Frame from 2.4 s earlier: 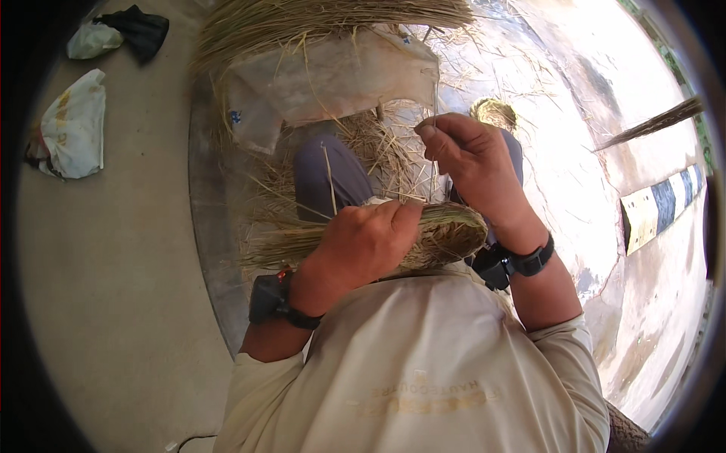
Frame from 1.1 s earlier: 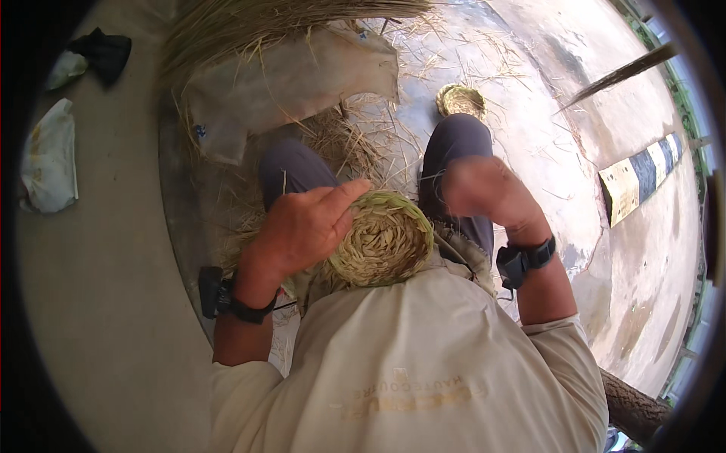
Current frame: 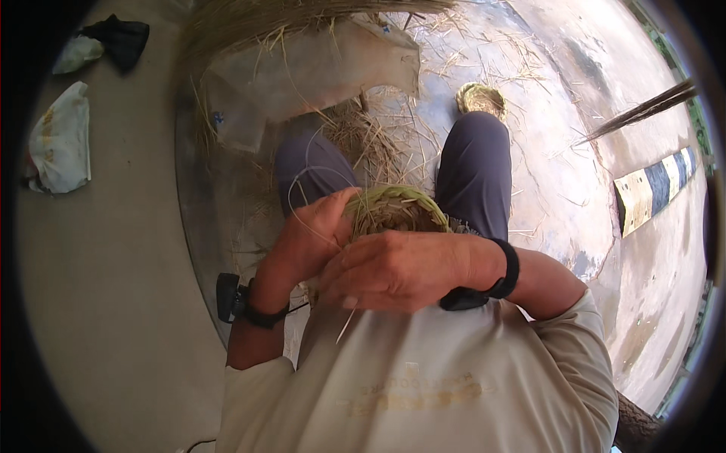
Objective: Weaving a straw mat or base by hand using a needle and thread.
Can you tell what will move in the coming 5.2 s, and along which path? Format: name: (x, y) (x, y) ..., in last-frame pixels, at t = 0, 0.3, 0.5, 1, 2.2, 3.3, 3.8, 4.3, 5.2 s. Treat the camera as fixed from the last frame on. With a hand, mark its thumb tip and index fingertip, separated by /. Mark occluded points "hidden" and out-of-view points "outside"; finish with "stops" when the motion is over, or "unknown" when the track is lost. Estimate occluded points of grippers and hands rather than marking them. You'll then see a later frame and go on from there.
coiled straw basket with loose ends: (395, 221) (392, 221) (386, 221) (365, 192) (396, 186) (340, 205) (362, 225) (392, 233) (398, 240)
long metal needle with thread: (346, 322) (355, 306) (382, 307) (492, 203) (362, 187) hidden hidden hidden (395, 172)
left hand: (351, 220)/(353, 188) (357, 219)/(356, 196) (352, 209)/(347, 198) (321, 187)/(316, 175) (355, 195)/(348, 175) (302, 201)/(301, 177) (317, 210)/(319, 188) (349, 212)/(353, 188) (354, 220)/(361, 192)
right hand: (351, 309)/(328, 300) (366, 305)/(348, 301) (387, 291)/(373, 281) (503, 196)/(491, 178) (378, 217)/(387, 218) (615, 116)/(597, 84) (577, 111)/(567, 93) (473, 155)/(454, 133) (409, 185)/(434, 197)

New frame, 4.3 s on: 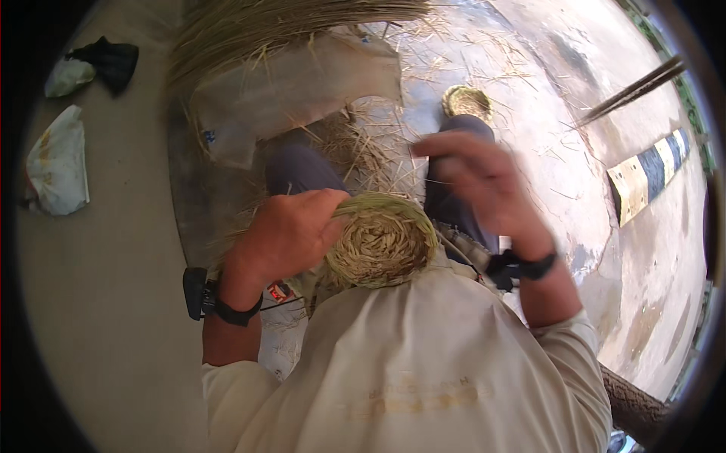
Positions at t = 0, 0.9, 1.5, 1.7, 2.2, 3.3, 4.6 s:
coiled straw basket with loose ends: (380, 240) (387, 247) (386, 255) (393, 226) (374, 223) (393, 203) (397, 219)
long metal needle with thread: hidden (380, 179) (353, 284) (343, 322) (469, 194) hidden hidden
left hand: (336, 221)/(339, 198) (343, 228)/(348, 201) (353, 231)/(358, 206) (347, 221)/(349, 197) (333, 207)/(329, 201) (356, 207)/(351, 193) (355, 212)/(358, 189)
right hand: (455, 158)/(435, 137) (394, 192)/(420, 202) (355, 227)/(337, 214) (355, 304)/(337, 297) (487, 196)/(470, 190) (388, 230)/(390, 225) (486, 73)/(453, 70)

